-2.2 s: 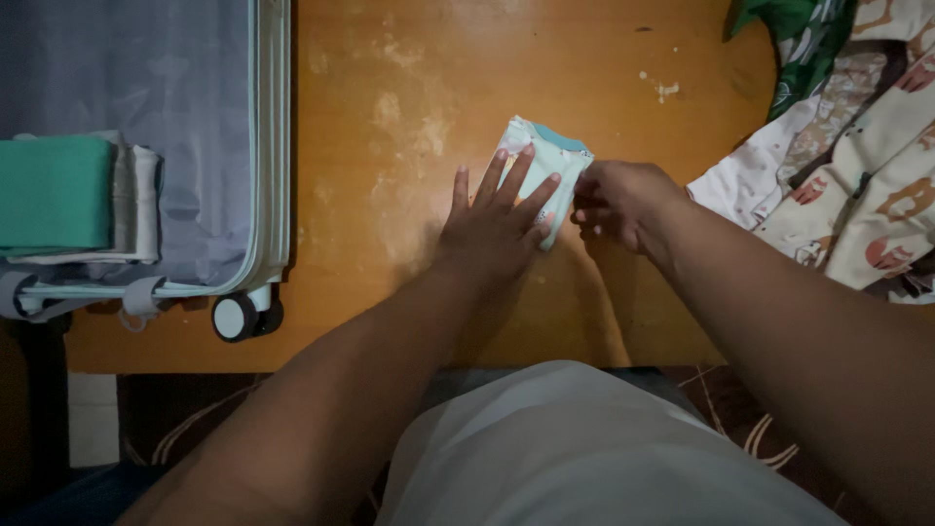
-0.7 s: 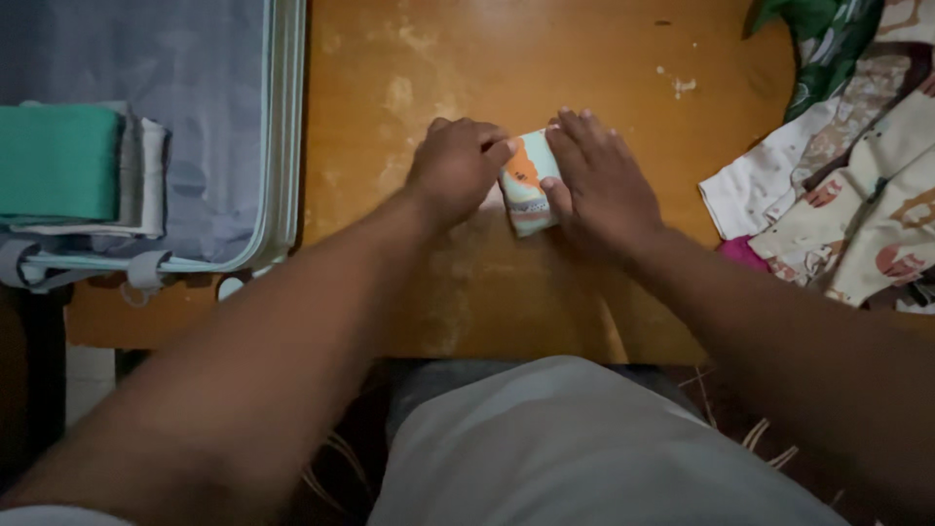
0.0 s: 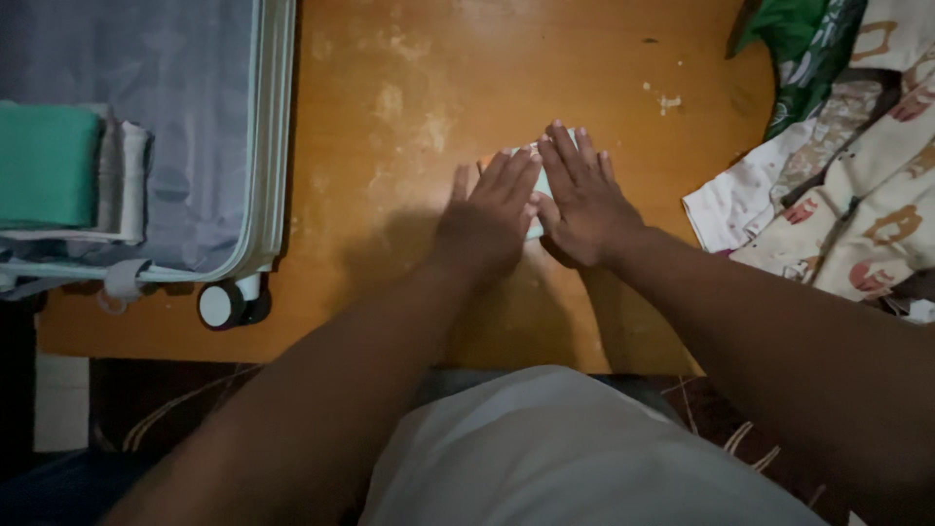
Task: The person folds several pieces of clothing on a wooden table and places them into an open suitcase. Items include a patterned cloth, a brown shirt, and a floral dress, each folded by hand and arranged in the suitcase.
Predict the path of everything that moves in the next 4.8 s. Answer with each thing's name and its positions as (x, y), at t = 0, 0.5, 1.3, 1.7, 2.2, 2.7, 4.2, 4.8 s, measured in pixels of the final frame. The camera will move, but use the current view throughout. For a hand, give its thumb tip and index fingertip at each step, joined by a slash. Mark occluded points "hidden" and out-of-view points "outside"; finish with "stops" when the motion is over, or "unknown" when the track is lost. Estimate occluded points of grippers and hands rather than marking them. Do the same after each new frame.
mint green patterned baby garment: (538, 181) (544, 181) (548, 168) (512, 157) (308, 171) (110, 235) outside outside
left hand: (530, 212)/(533, 158) (535, 224)/(534, 157) (526, 180)/(519, 191) (529, 169)/(535, 163) (275, 197)/(301, 190) (103, 251)/(138, 224) outside outside
right hand: (539, 199)/(549, 140) (553, 211)/(558, 152) (536, 191)/(548, 153) (508, 186)/(494, 170) (333, 140)/(322, 143) (164, 201)/(159, 197) outside outside

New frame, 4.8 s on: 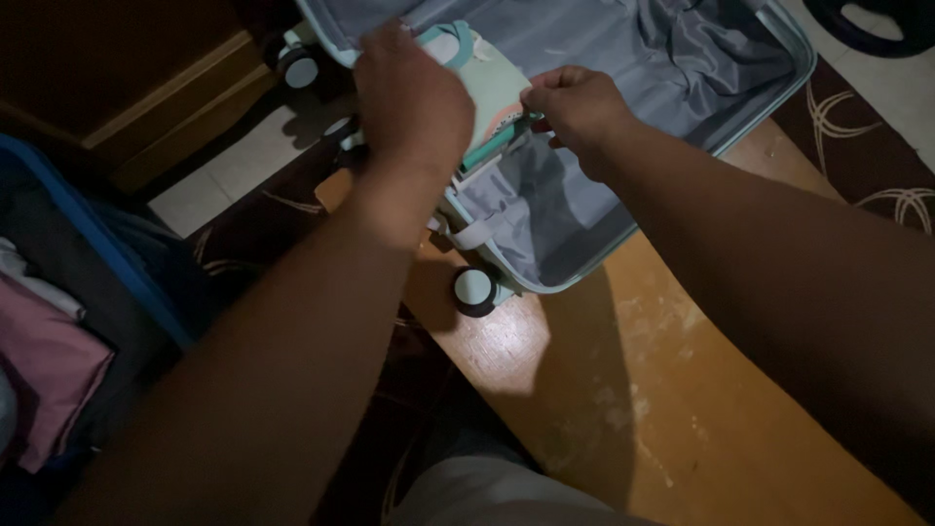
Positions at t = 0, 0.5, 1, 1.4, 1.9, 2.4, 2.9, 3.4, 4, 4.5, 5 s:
mint green patterned baby garment: (470, 85) (467, 78) (460, 76) (451, 78) (457, 77) (469, 119) stops
left hand: (431, 70)/(405, 29) (512, 77)/(470, 26) (513, 77)/(471, 30) (506, 85)/(476, 37) (510, 92)/(478, 40) (680, 250)/(676, 183) (863, 475)/(890, 426) outside/(919, 478) outside outside outside
right hand: (526, 94)/(530, 93) (533, 98)/(528, 85) (527, 83)/(503, 98) (519, 83)/(497, 105) (528, 93)/(515, 112) (726, 244)/(712, 212) outside outside outside outside outside

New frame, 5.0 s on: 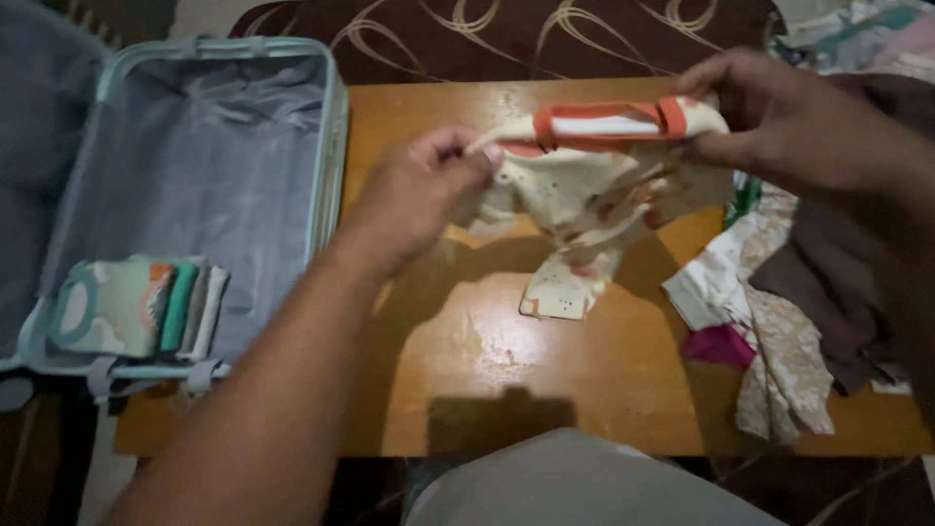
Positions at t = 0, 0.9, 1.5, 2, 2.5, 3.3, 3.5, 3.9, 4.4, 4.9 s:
cream animal-print baby romper: (599, 190) (443, 141) (548, 224) (544, 227) (512, 284) (509, 290) (508, 295) (501, 283) (508, 253) (508, 250)
left hand: (489, 162)/(496, 172) (409, 189)/(409, 180) (447, 296)/(419, 283) (439, 297)/(418, 292) (402, 372)/(372, 357) (454, 298)/(428, 263) (482, 266)/(465, 230) (470, 276)/(440, 230) (489, 274)/(461, 226) (479, 335)/(454, 279)
right hand: (687, 150)/(681, 114) (628, 33)/(627, 12) (651, 306)/(647, 293) (621, 334)/(630, 312) (612, 393)/(616, 376) (575, 304)/(588, 260) (528, 278)/(528, 241) (549, 281)/(551, 231) (551, 266)/(565, 217) (589, 322)/(596, 271)

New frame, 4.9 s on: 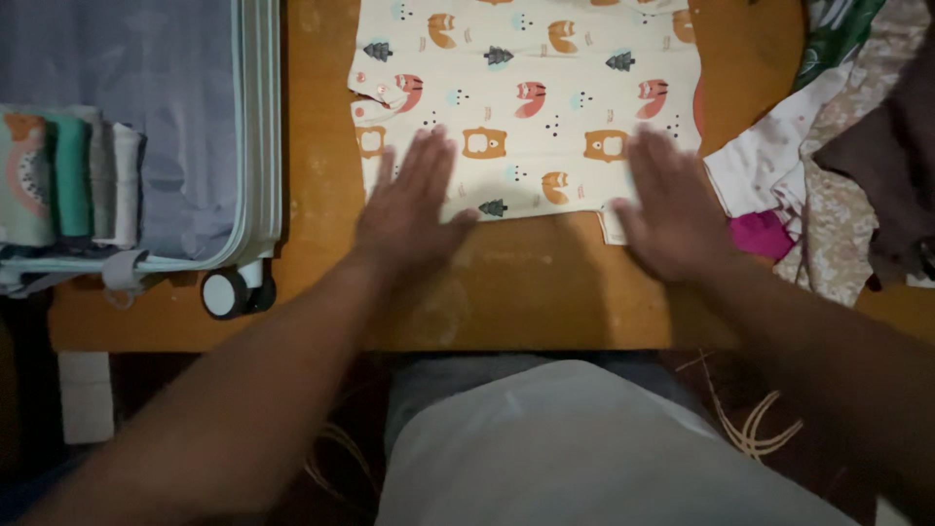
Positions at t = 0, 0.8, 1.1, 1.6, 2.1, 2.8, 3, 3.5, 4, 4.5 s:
cream animal-print baby romper: (526, 102) (529, 106) (531, 107) (543, 140) (541, 125) (515, 116) (514, 110) (512, 111) (512, 115) (512, 120)
left hand: (478, 215)/(448, 142) (376, 240)/(380, 227) (376, 239)/(378, 224) (394, 265)/(384, 253) (402, 146)/(402, 143) (369, 161)/(360, 164) (364, 150)/(352, 149) (354, 173)/(337, 181) (360, 183)/(355, 196) (365, 186)/(337, 188)
right hand: (612, 204)/(631, 140) (674, 256)/(676, 237) (676, 252)/(677, 235) (699, 270)/(700, 247) (722, 125)/(703, 149) (675, 159)/(677, 153) (679, 147)/(685, 141) (686, 181)/(701, 182) (681, 190)/(695, 195) (681, 188)/(700, 183)

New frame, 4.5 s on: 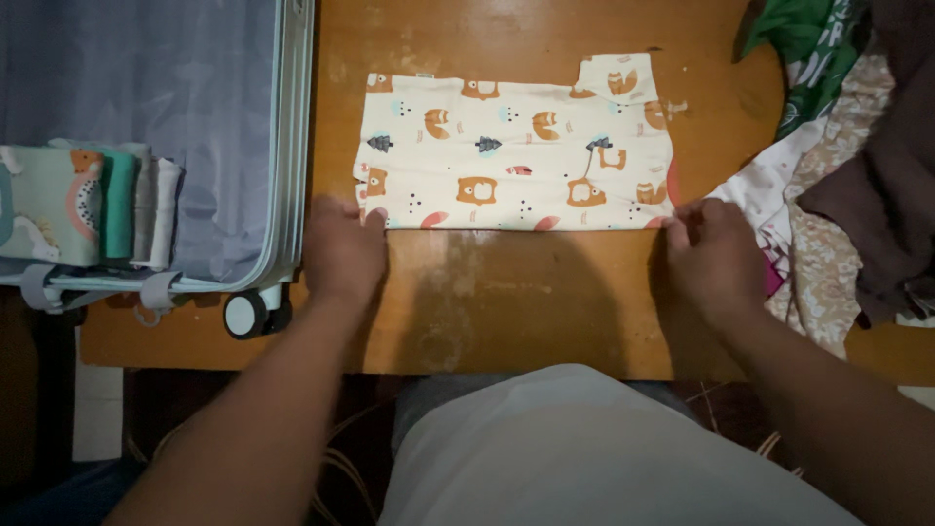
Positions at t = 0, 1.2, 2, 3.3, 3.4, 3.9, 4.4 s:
cream animal-print baby romper: (516, 155) (528, 148) (532, 148) (519, 154) (513, 165) (527, 193) (531, 184)
left hand: (381, 212)/(355, 213) (616, 160)/(607, 145) (621, 183)/(631, 177) (374, 198)/(360, 212) (373, 218)/(357, 230) (388, 151)/(387, 128) (393, 119)/(392, 103)
right hand: (670, 218)/(688, 214) (682, 221)/(686, 221) (680, 221)/(689, 224) (624, 252)/(635, 196) (626, 262)/(632, 209) (675, 149)/(689, 134) (668, 127)/(675, 132)

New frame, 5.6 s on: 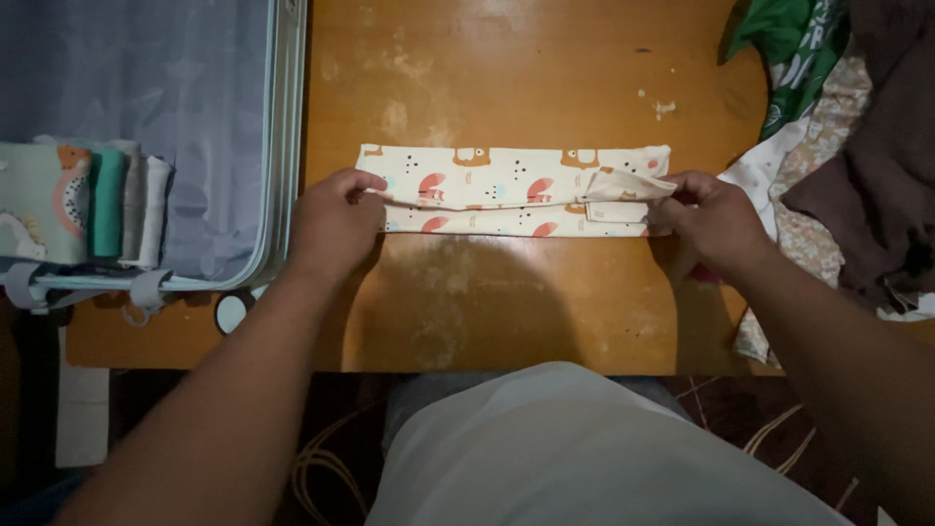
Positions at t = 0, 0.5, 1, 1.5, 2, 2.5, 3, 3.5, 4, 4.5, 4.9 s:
cream animal-print baby romper: (516, 191) (513, 194) (515, 195) (507, 192) (515, 191) (512, 193) (507, 195) (509, 194) (507, 197) (526, 194) (566, 198)
left hand: (371, 202)/(378, 191) (372, 210)/(375, 196) (454, 185)/(446, 160) (597, 182)/(575, 165) (609, 234)/(611, 171) (437, 200)/(403, 146) (391, 185)/(342, 171) (392, 173)/(352, 164) (386, 178)/(352, 163) (420, 162)/(417, 156) (538, 170)/(511, 164)
right hand: (657, 205)/(652, 201) (652, 211)/(655, 198) (650, 204)/(654, 205) (651, 176)/(653, 183) (630, 194)/(649, 149) (616, 204)/(643, 153) (558, 226)/(564, 168) (509, 256)/(518, 196) (474, 272)/(470, 210) (478, 218)/(476, 192) (550, 154)/(520, 170)

